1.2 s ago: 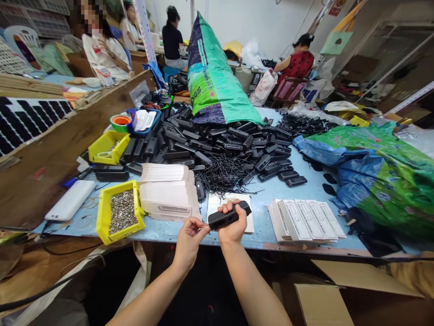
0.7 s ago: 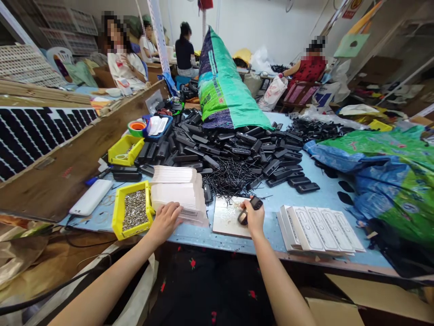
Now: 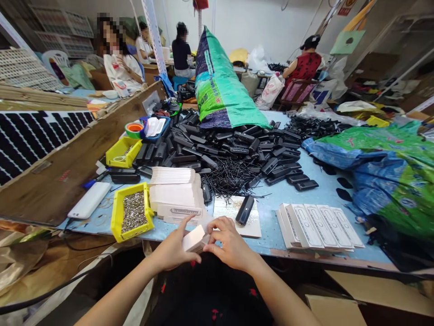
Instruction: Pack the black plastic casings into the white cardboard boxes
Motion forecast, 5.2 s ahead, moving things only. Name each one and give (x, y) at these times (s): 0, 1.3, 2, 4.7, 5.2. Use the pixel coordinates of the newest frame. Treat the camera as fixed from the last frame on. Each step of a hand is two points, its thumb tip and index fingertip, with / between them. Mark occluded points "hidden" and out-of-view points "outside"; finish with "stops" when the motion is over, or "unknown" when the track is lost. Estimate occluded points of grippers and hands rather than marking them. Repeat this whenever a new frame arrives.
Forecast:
black plastic casing: (245, 210) (245, 210) (227, 227) hidden hidden
white cardboard box: (195, 239) (197, 251) (208, 226) hidden hidden
left hand: (200, 260)/(196, 214) (211, 239)/(205, 208) (205, 235)/(196, 216) (156, 219)/(151, 217) (199, 220)/(197, 219)
right hand: (204, 248)/(210, 246) (221, 232)/(211, 215) (213, 243)/(220, 210) (267, 176)/(268, 178) (233, 211)/(232, 199)

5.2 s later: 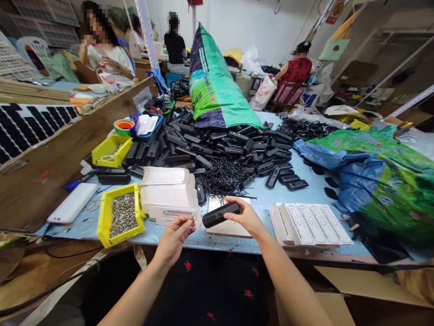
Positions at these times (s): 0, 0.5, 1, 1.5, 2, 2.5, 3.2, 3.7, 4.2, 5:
black plastic casing: (220, 215) (228, 215) (246, 211) (243, 214) (243, 214) (243, 214) (190, 233) (175, 220) hidden hidden
white cardboard box: (174, 214) (174, 214) (178, 215) (185, 243) (194, 248) (187, 252) (186, 235) (177, 220) (220, 186) (195, 225)
left hand: (194, 221)/(192, 220) (210, 227)/(201, 224) (177, 224)/(178, 215) (199, 248)/(202, 224) (205, 251)/(204, 221) (198, 233)/(188, 207) (190, 238)/(179, 217) (187, 226)/(178, 212) (228, 187)/(222, 178) (198, 230)/(189, 206)
right hand: (228, 211)/(227, 199) (235, 204)/(235, 204) (243, 202)/(245, 203) (198, 237)/(198, 226) (211, 226)/(203, 215) (222, 230)/(210, 217) (206, 222)/(203, 207) (210, 214)/(208, 215) (231, 192)/(230, 186) (203, 218)/(198, 217)

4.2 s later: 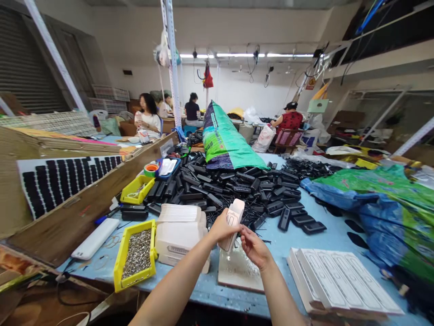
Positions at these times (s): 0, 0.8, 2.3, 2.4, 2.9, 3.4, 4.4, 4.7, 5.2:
white cardboard box: (231, 225) (207, 268) (349, 268) (358, 274) stops
black plastic casing: (284, 219) (284, 219) (284, 219) (284, 219) (284, 202) (249, 255) (261, 268) (257, 259) (254, 261)
white cardboard box: hidden hidden (179, 250) (179, 250) (179, 250) (179, 250) (183, 256) (182, 260) (195, 311)
left hand: (239, 227)/(232, 217) (209, 278)/(200, 247) (144, 253)/(144, 250) (145, 254)/(141, 259) (152, 247)/(149, 245) (228, 269)/(223, 269) (197, 267)/(196, 253) (181, 265)/(186, 256) (205, 293)/(210, 277)
right hand: (242, 232)/(240, 225) (215, 260)/(211, 259) (337, 259)/(347, 247) (304, 237)/(308, 226) (276, 212)/(278, 213) (253, 243)/(253, 243) (244, 257)/(249, 256) (253, 243)/(261, 240) (205, 283)/(201, 261)

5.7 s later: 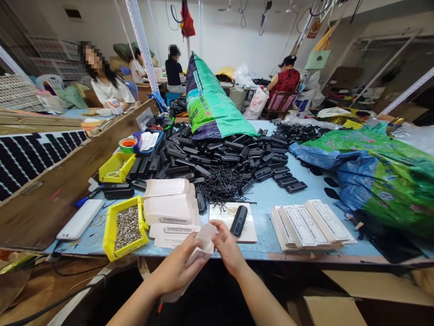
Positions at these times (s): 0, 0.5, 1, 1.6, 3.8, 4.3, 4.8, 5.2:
black plastic casing: (239, 221) (239, 221) (221, 233) hidden hidden hidden hidden hidden
white cardboard box: (193, 256) (191, 270) (190, 237) (190, 239) (347, 221) (342, 221) stops
black plastic casing: hidden hidden hidden hidden hidden hidden (283, 170) (234, 231)
left hand: (201, 265)/(205, 246) (207, 255)/(196, 222) (183, 234)/(187, 229) (196, 241)/(189, 225) unknown
right hand: (214, 233)/(206, 226) (215, 251)/(204, 233) (218, 242)/(230, 224) (252, 201)/(249, 201) (338, 215)/(334, 212) (279, 174)/(276, 168) (278, 163)/(278, 168) (234, 236)/(235, 224)

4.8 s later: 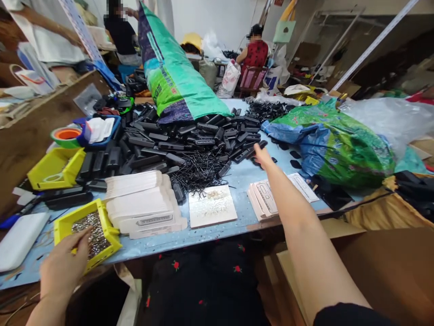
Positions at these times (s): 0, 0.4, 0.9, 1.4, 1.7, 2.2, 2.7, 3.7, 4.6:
black plastic casing: (256, 149) (215, 218) (216, 213) (215, 215) (215, 219) (213, 221) (212, 232) (220, 209) (210, 214)
left hand: (93, 233)/(94, 229) (179, 227)/(177, 225) (194, 230)/(192, 227) (198, 230)/(186, 230) (196, 234)/(187, 242) (168, 231)/(169, 229) unknown
right hand: (252, 142)/(253, 147) (215, 221)/(215, 209) (220, 204)/(221, 200) (223, 204)/(223, 202) (222, 208)/(224, 206) (220, 212)/(221, 209) (217, 216)/(219, 213) (220, 202)/(222, 199) (215, 205)/(217, 203)

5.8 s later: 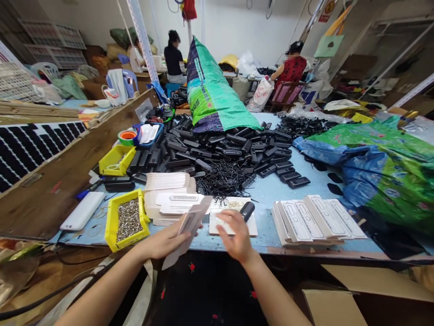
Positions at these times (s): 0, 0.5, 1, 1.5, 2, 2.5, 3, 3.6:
black plastic casing: (245, 213) (245, 213) (245, 213) (227, 230) (193, 226) hidden hidden hidden
white cardboard box: (188, 231) (202, 235) (194, 248) (186, 232) (192, 229) (201, 224) stops
left hand: (189, 232)/(198, 222) (199, 252)/(204, 229) (213, 244)/(202, 208) (180, 225)/(184, 220) (200, 237)/(190, 217) (203, 232)/(198, 210) (197, 233)/(193, 206) (200, 232)/(197, 214)
right hand: (222, 221)/(219, 211) (210, 233)/(210, 232) (210, 234)/(203, 222) (227, 230)/(236, 215) (239, 196)/(234, 196) (255, 195)/(251, 195) (216, 221)/(213, 224) (212, 211)/(213, 203)

